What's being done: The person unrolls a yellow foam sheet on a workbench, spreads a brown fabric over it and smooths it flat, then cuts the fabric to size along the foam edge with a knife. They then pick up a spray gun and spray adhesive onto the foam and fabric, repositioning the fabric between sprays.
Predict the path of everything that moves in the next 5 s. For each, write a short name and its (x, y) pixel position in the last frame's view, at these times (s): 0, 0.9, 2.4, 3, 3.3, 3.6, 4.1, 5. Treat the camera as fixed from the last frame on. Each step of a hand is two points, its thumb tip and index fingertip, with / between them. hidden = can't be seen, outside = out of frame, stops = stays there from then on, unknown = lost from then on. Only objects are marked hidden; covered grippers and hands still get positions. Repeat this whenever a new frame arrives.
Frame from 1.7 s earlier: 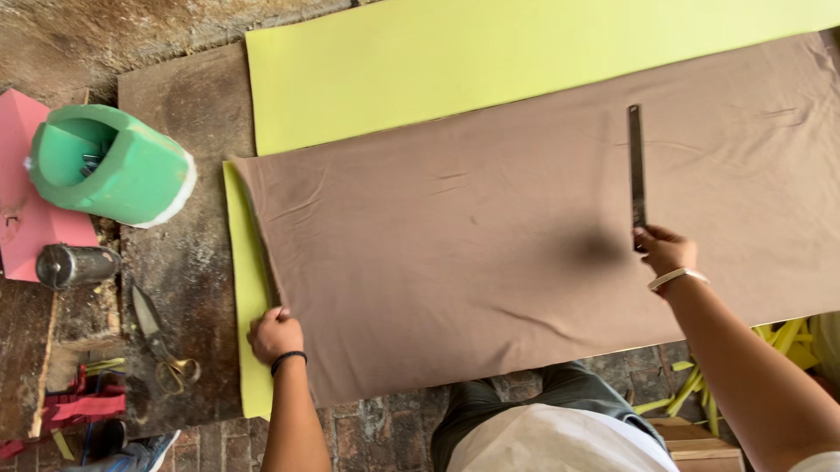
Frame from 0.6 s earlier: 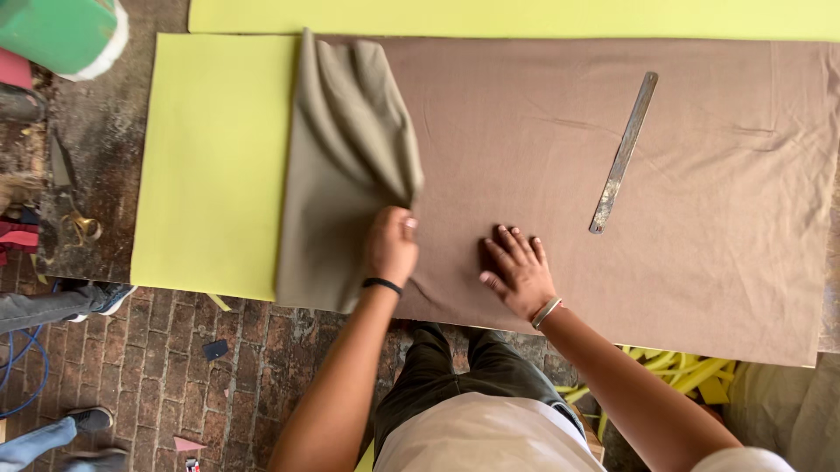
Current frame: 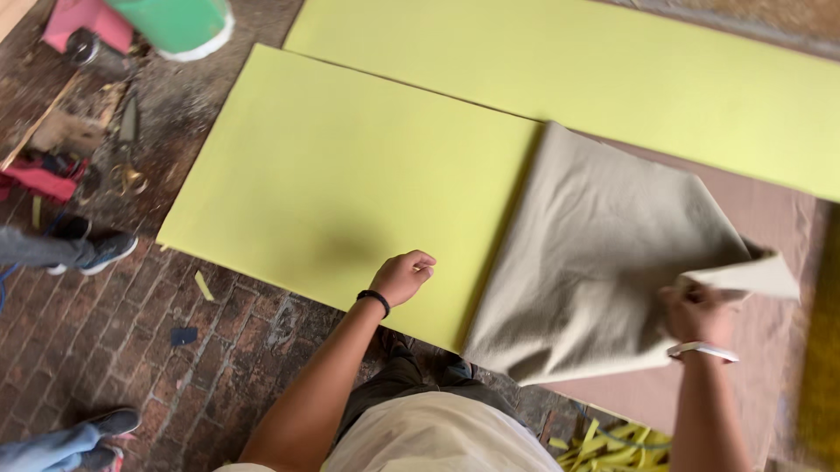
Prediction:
brown fabric: (630, 269) hidden hidden (580, 251) stops
metal spray gun: (98, 55) (99, 77) (151, 86) (592, 114) (587, 149) (583, 125) (386, 28) (373, 188)
blue air hose: hidden hidden (58, 248) (378, 327) (400, 317) (385, 308) (275, 286) (310, 350)
left hand: (433, 270)/(433, 264) (147, 170)/(124, 161) (191, 176)/(192, 189) (346, 323)/(337, 322) (369, 310)/(359, 311) (353, 306)/(343, 310) (256, 292)/(248, 303) (300, 348)/(288, 338)
right hand: (679, 293)/(688, 281) (206, 147)/(212, 123) (126, 176)/(137, 118) (547, 170)/(552, 152) (555, 187)/(561, 175) (543, 159)/(548, 151) (350, 67)/(355, 55) (370, 242)/(366, 222)

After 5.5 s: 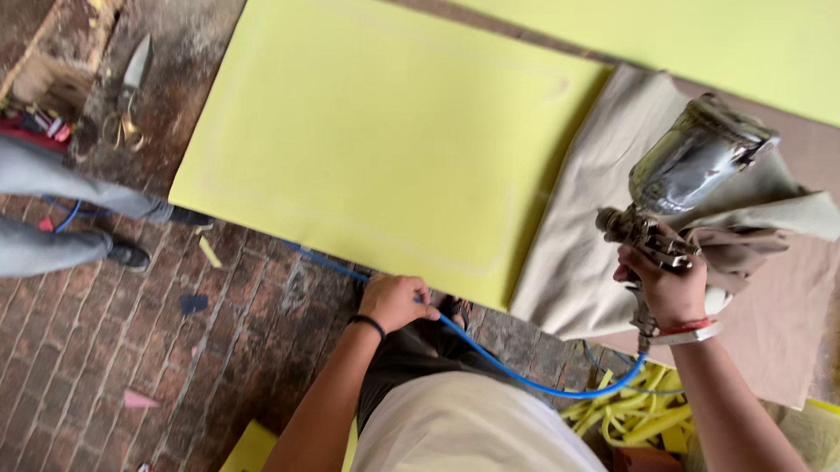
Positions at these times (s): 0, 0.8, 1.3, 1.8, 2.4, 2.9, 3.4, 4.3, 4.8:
metal spray gun: (667, 203) (477, 129) (464, 72) (619, 79) (491, 196) (303, 116) (149, 30) (138, 9) (131, 11)
blue air hose: (459, 330) (361, 314) (349, 297) (405, 278) (369, 312) (238, 299) (98, 283) (52, 193) (161, 175)
left hand: (437, 316)/(423, 303) (362, 311)/(344, 303) (348, 294)/(329, 290) (397, 279)/(380, 275) (372, 309)/(355, 296) (265, 296)/(249, 282) (135, 281)/(131, 279) (134, 222)/(135, 215) (224, 217)/(235, 208)
right hand: (621, 249)/(629, 229) (479, 186)/(482, 155) (458, 140)/(457, 112) (585, 139)/(596, 116) (502, 243)/(500, 233) (354, 173)/(362, 161) (202, 86)/(214, 78) (185, 84)/(223, 61) (302, 190)/(332, 180)

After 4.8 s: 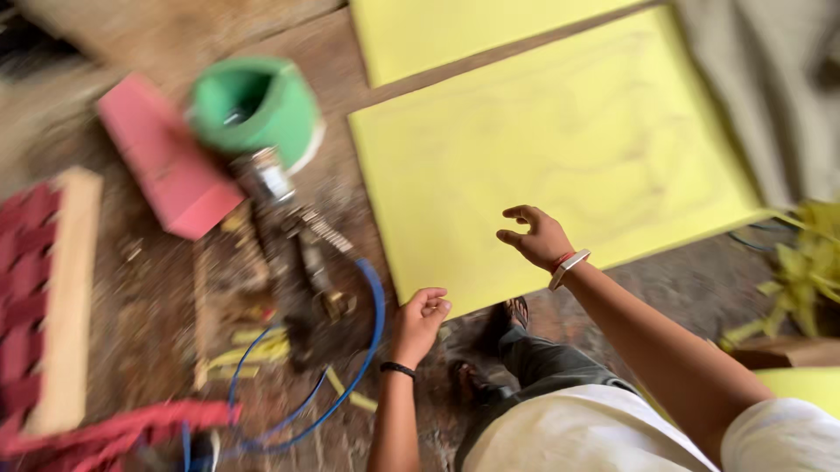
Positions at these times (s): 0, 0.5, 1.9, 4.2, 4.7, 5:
brown fabric: (774, 92) (774, 92) (736, 85) (531, 166) (503, 168) (506, 171)
left hand: (448, 304)/(444, 294) (687, 222)/(678, 215) (829, 48)/(805, 51) (334, 299)/(332, 303) (373, 291)/(371, 298) (381, 297)/(377, 306)
right hand: (500, 233)/(508, 213) (777, 187)/(790, 170) (804, 5)/(770, 22) (468, 38)/(463, 29) unknown

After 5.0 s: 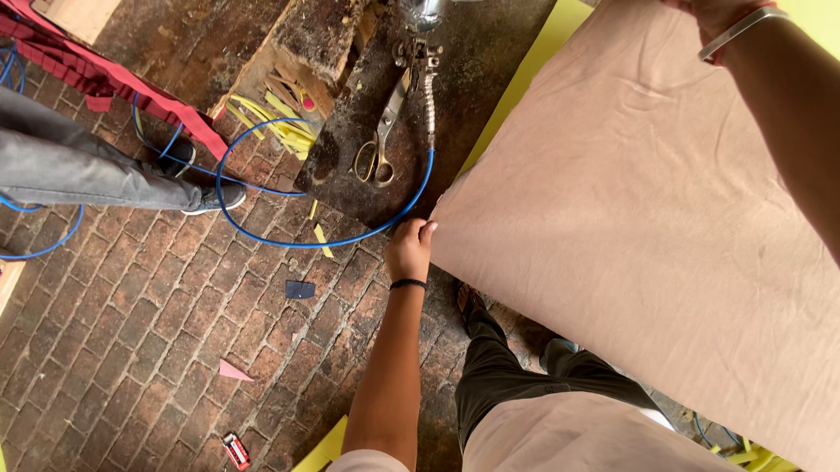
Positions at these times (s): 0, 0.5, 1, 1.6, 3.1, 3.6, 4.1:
brown fabric: (643, 223) (647, 240) (668, 269) (670, 251) (612, 233) stops
left hand: (436, 218)/(424, 221) (635, 316)/(650, 281) (520, 188)/(492, 151) (647, 139)/(662, 87) (694, 229)/(697, 179) outside (678, 349)/(691, 308)

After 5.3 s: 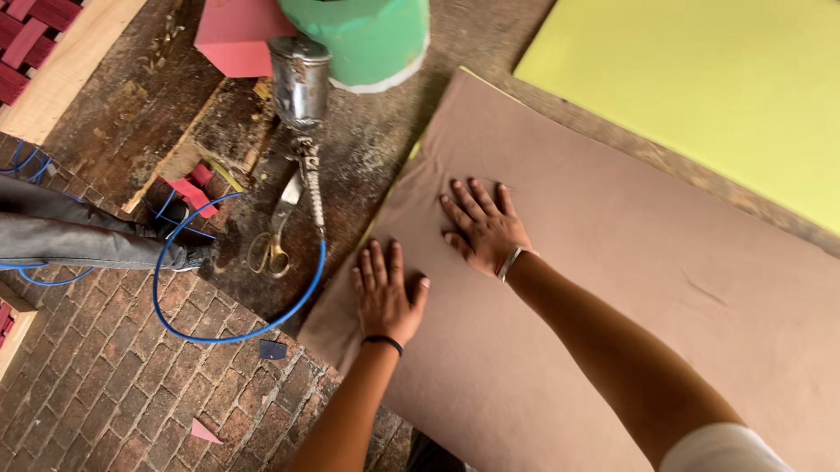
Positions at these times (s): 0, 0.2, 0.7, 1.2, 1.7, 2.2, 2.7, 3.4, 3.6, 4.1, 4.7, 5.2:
brown fabric: (591, 302) (591, 302) (591, 302) (591, 302) (591, 302) (591, 302) (656, 355) (640, 345) (620, 322) (545, 300) (548, 312) (548, 312)
steel ruler: outside outside outside outside outside outside outside (598, 367) (548, 354) hidden hidden hidden
metal spray gun: (303, 118) (303, 118) (303, 118) (303, 118) (303, 118) (303, 118) (303, 118) (303, 118) (303, 118) (303, 118) (303, 118) (362, 131)
blue air hose: (223, 340) (223, 340) (223, 340) (223, 340) (223, 340) (223, 340) (223, 340) (223, 340) (223, 340) (223, 340) (223, 340) (201, 344)
left hand: (424, 280)/(391, 243) (442, 262)/(419, 212) (421, 311)/(402, 259) (375, 320)/(372, 275) (437, 371)/(433, 318) outside/(688, 465) outside (589, 418)/(568, 404) (550, 385)/(522, 363) (446, 295)/(444, 282) (359, 253)/(346, 240) (372, 211)/(363, 203)
right hand: (448, 234)/(447, 192) (422, 182)/(426, 139) (429, 126)/(468, 82) (379, 342)/(385, 299) outside outside outside outside (795, 461)/(791, 453) (567, 408)/(559, 389) (488, 306)/(483, 291) (406, 272)/(408, 261)

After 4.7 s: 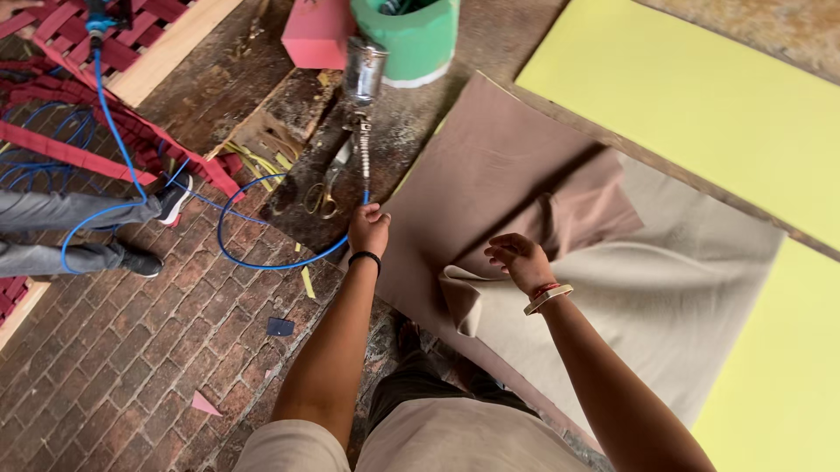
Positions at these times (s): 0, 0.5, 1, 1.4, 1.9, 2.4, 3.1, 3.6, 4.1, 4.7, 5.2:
metal spray gun: (364, 98) (375, 114) (425, 143) (837, 411) outside outside outside outside outside outside outside
blue air hose: (282, 266) (251, 276) (234, 272) (492, 409) (584, 452) (607, 445) outside outside outside (601, 465) outside
left hand: (389, 209)/(378, 200) (398, 183)/(389, 179) (416, 229)/(416, 230) (512, 443)/(499, 431) (578, 463)/(564, 460) (576, 429)/(553, 431) (647, 455)/(617, 449) outside outside/(582, 463) (581, 402)/(567, 393) outside/(564, 467)
right hand: (491, 247)/(487, 239) (427, 223)/(428, 217) (402, 215)/(442, 190) (700, 375)/(732, 372) outside outside outside outside outside outside outside

